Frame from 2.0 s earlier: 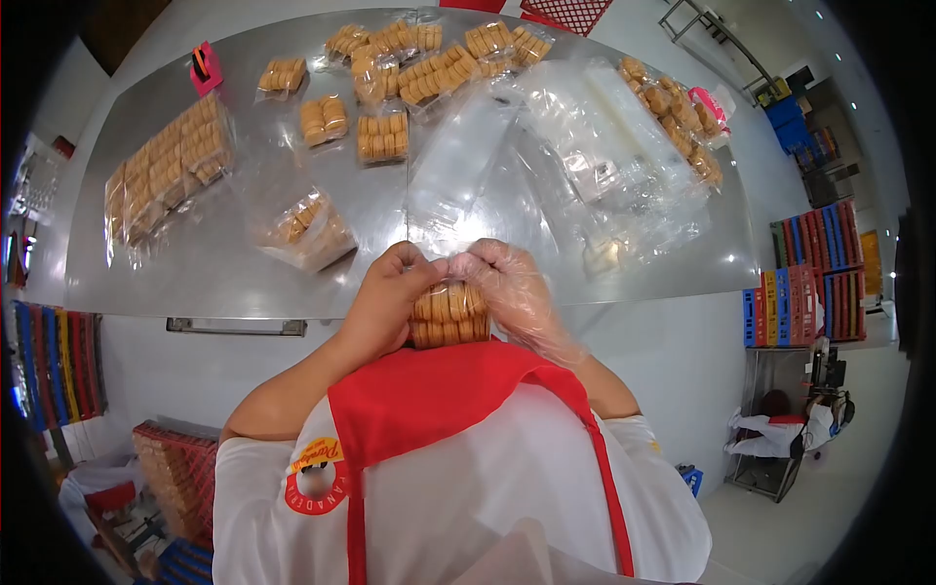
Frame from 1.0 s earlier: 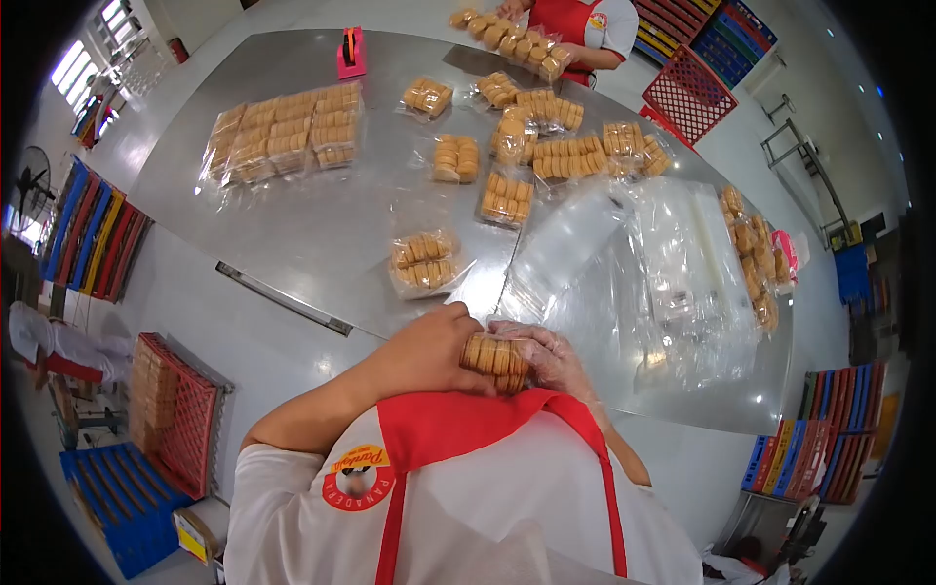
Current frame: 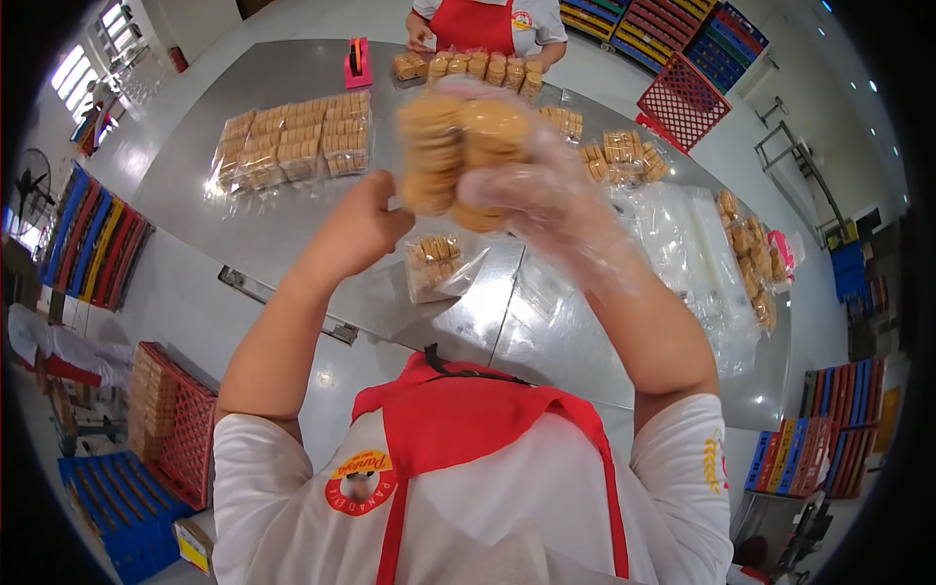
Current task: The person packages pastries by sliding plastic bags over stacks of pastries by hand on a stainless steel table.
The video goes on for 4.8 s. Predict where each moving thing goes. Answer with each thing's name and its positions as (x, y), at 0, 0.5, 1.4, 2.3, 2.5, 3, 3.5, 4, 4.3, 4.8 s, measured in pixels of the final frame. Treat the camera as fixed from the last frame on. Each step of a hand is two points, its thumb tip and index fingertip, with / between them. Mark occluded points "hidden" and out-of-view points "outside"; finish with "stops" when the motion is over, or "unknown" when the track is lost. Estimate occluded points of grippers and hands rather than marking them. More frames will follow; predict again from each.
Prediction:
wrapped pack of round pastries: (462, 158) (442, 232) (445, 249) stops
wrapped pack of round pastries: (513, 206) (513, 206) (513, 206) (523, 218) (529, 224) (519, 350) (522, 356) (514, 354) (504, 344) (501, 350)
clear bag holding pastry packs: (436, 257) (433, 249) (432, 228) stops
left hand: (408, 219)/(414, 197) (404, 233)/(445, 180) (435, 339)/(451, 317) (535, 211)/(523, 204) (522, 239)/(501, 203) (516, 309)/(515, 299) (520, 303)/(514, 309) (491, 310)/(492, 307) (480, 295)/(477, 299) (485, 307)/(474, 305)
right hand: (470, 185)/(452, 96) (458, 268)/(449, 237) (456, 311)/(442, 286) (534, 212)/(528, 205) (553, 242)/(557, 222) (544, 296)/(536, 297) (560, 308)/(553, 319) (551, 316)/(538, 313) (529, 296)/(526, 303) (522, 306)/(512, 312)

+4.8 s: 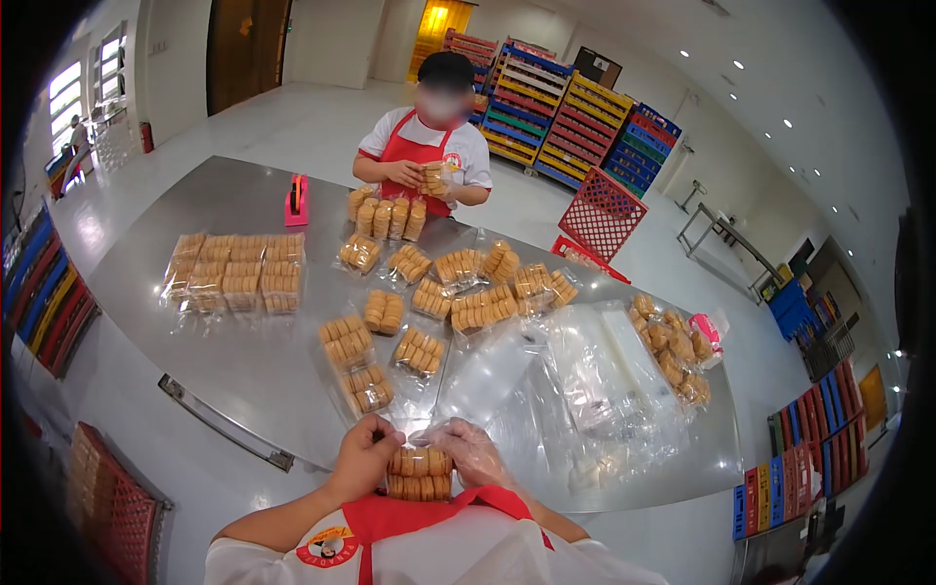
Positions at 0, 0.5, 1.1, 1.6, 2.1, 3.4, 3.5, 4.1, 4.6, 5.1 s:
wrapped pack of round pastries: (420, 472) (418, 486) (423, 498) (428, 506) (423, 498) (452, 469) (446, 469) (432, 442) (423, 411) (414, 420)
clear bag holding pastry packs: (357, 366) (357, 366) (357, 366) (357, 366) (357, 366) (357, 366) (357, 366) (366, 373) (394, 392) (391, 402)
left hand: (401, 437)/(392, 436) (415, 460)/(406, 455) (401, 467)/(411, 463) (406, 495)/(421, 481) (407, 483)/(419, 473) (395, 459)/(396, 449) (397, 450)/(396, 441) (407, 441)/(421, 416) (450, 455)/(459, 432) (450, 471)/(455, 453)
right hand: (433, 435)/(425, 440) (432, 451)/(427, 454) (443, 470)/(431, 469) (456, 486)/(438, 479) (453, 484)/(440, 478) (469, 469)/(450, 455) (458, 469)/(440, 456) (430, 434)/(418, 422) (438, 440)/(433, 425) (444, 446)/(436, 431)

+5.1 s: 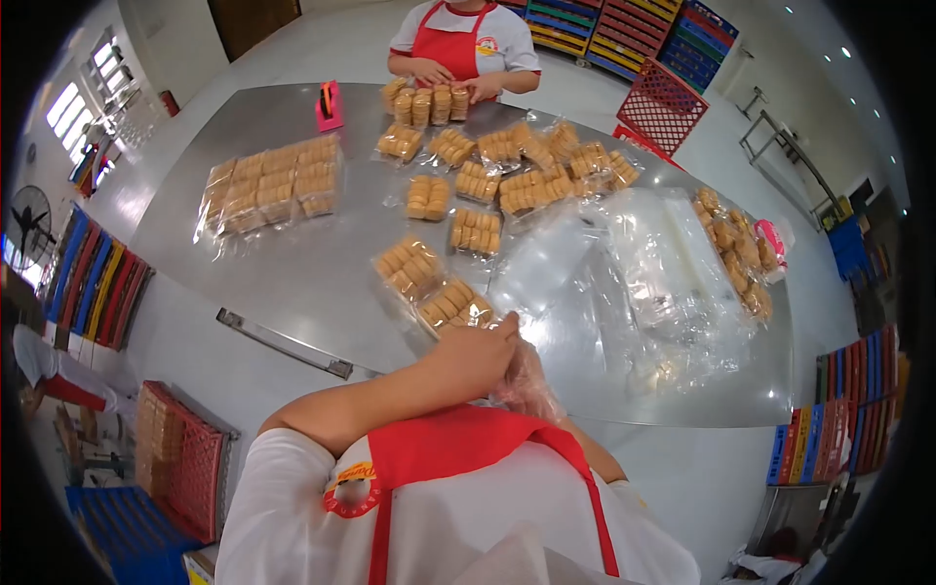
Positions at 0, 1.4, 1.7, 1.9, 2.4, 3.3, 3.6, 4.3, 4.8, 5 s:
clear bag holding pastry packs: (434, 291) (420, 297) (396, 264) (406, 285) (406, 296) (380, 291) (334, 314) (148, 277) (188, 198) (192, 191)
left hand: (494, 368)/(501, 347) (414, 334)/(394, 253) (413, 297)/(350, 243) (423, 325)/(382, 267) (409, 324)/(416, 306) (337, 317)/(363, 305) (272, 302)/(333, 316) (125, 289)/(146, 274) (196, 224)/(190, 195) (198, 219)/(193, 193)
right hand: (490, 339)/(483, 322) (438, 249)/(452, 234) (444, 296)/(445, 271) (432, 309)/(426, 280) (438, 301)/(433, 281) (425, 320)/(413, 282) (390, 320)/(363, 295) (309, 290)/(307, 277) (302, 291)/(300, 275) (338, 306)/(337, 292)

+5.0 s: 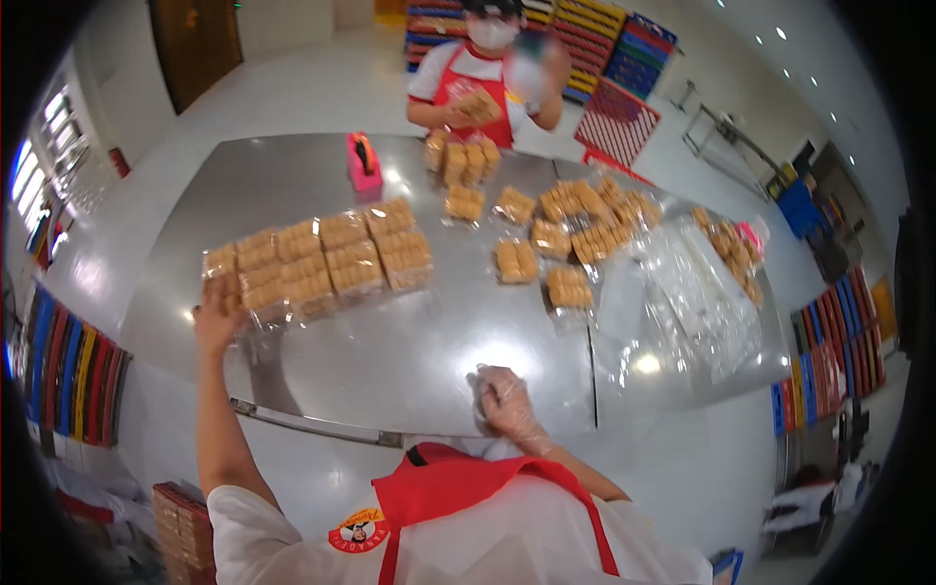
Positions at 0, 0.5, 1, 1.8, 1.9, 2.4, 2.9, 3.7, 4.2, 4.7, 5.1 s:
empty clear plastic bag: hidden (636, 311) (633, 304) (665, 316) (671, 322) (651, 352) (659, 365) (657, 380) (672, 388) stops
left hand: (238, 310)/(222, 275) (495, 303)/(495, 284) (641, 330)/(634, 302) (660, 350)/(658, 349) (634, 361)/(632, 358) (538, 335)/(536, 330) (644, 337)/(642, 353) (646, 372)/(636, 377) (668, 392)/(659, 393) (673, 401)/(667, 397) (670, 403)/(667, 397)
right hand: (487, 386)/(482, 373) (578, 386)/(569, 380) (656, 344)/(654, 340) (692, 316)/(685, 313) (711, 307)/(703, 306) (674, 313)/(666, 311) (655, 353)/(652, 357) (665, 362)/(662, 358) (666, 363)/(665, 356) (662, 365)/(660, 359) (655, 364)/(656, 359)

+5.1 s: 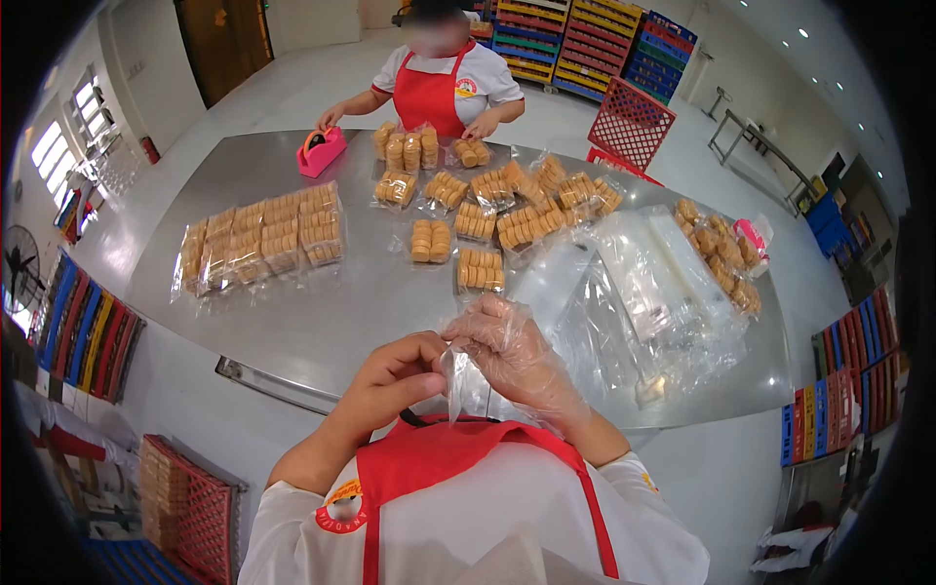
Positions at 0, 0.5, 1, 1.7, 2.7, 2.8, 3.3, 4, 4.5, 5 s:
empty clear plastic bag: (462, 379) (484, 375) (485, 367) (482, 372) (472, 337) (473, 342) (484, 338) (481, 359) (512, 371) (517, 385)
left hand: (439, 385)/(442, 378) (469, 362)/(462, 364) (476, 362)/(469, 364) (465, 357)/(463, 366) (439, 347)/(446, 343) (441, 361)/(457, 351) (484, 361)/(513, 327) (413, 278)/(414, 289) (460, 293)/(461, 306) (439, 324)/(444, 303)
right hand: (466, 342)/(450, 331) (467, 340)/(463, 336) (483, 335)/(484, 332) (483, 337)/(479, 331) (499, 352)/(500, 361) (507, 350)/(509, 352) (487, 370)/(480, 359) (428, 373)/(433, 294) (470, 385)/(466, 324) (467, 406)/(465, 331)

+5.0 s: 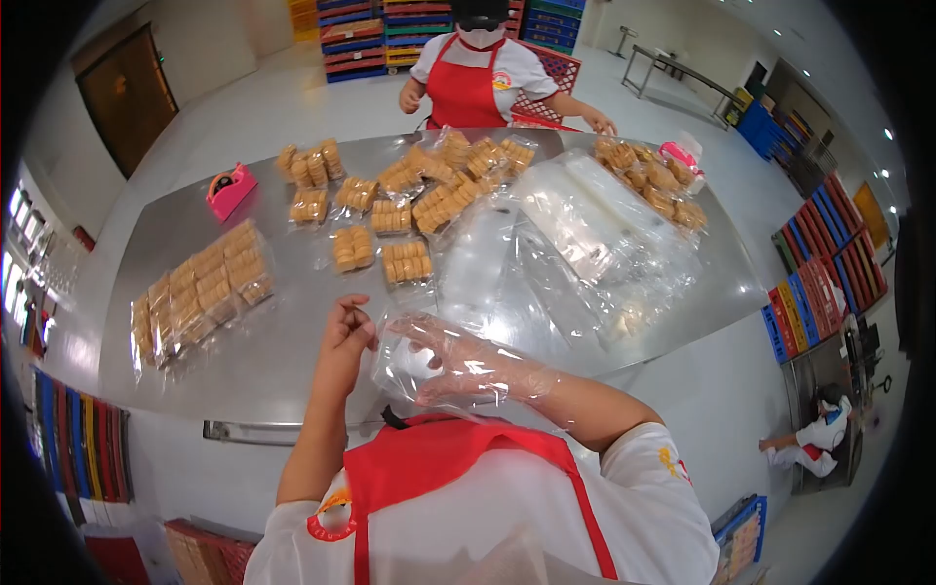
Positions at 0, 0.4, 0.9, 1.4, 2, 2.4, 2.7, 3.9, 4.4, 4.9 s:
empty clear plastic bag: (453, 366) (369, 344) (402, 360) (357, 333) (350, 312) stops
wrapped pack of round pastries: (352, 247) (352, 247) (352, 247) (352, 247) (352, 247) (333, 208) (394, 369) (423, 374) (444, 354) (444, 357)
left hand: (370, 326)/(369, 305) (291, 311)/(293, 300) (348, 328)/(348, 314) (284, 300)/(280, 295) (326, 259)/(327, 261) (328, 215)/(321, 214) (366, 353)/(364, 350) (364, 362)/(367, 360) (376, 363)/(376, 362) (381, 365)/(378, 364)
right hand: (414, 399)/(391, 326) (433, 405)/(401, 360) (385, 375)/(367, 342) (428, 347)/(419, 340) (409, 343)/(408, 345) (408, 334)/(410, 334) (443, 360)/(438, 349) (432, 352)/(431, 341) (457, 324)/(457, 321) (466, 319)/(465, 323)

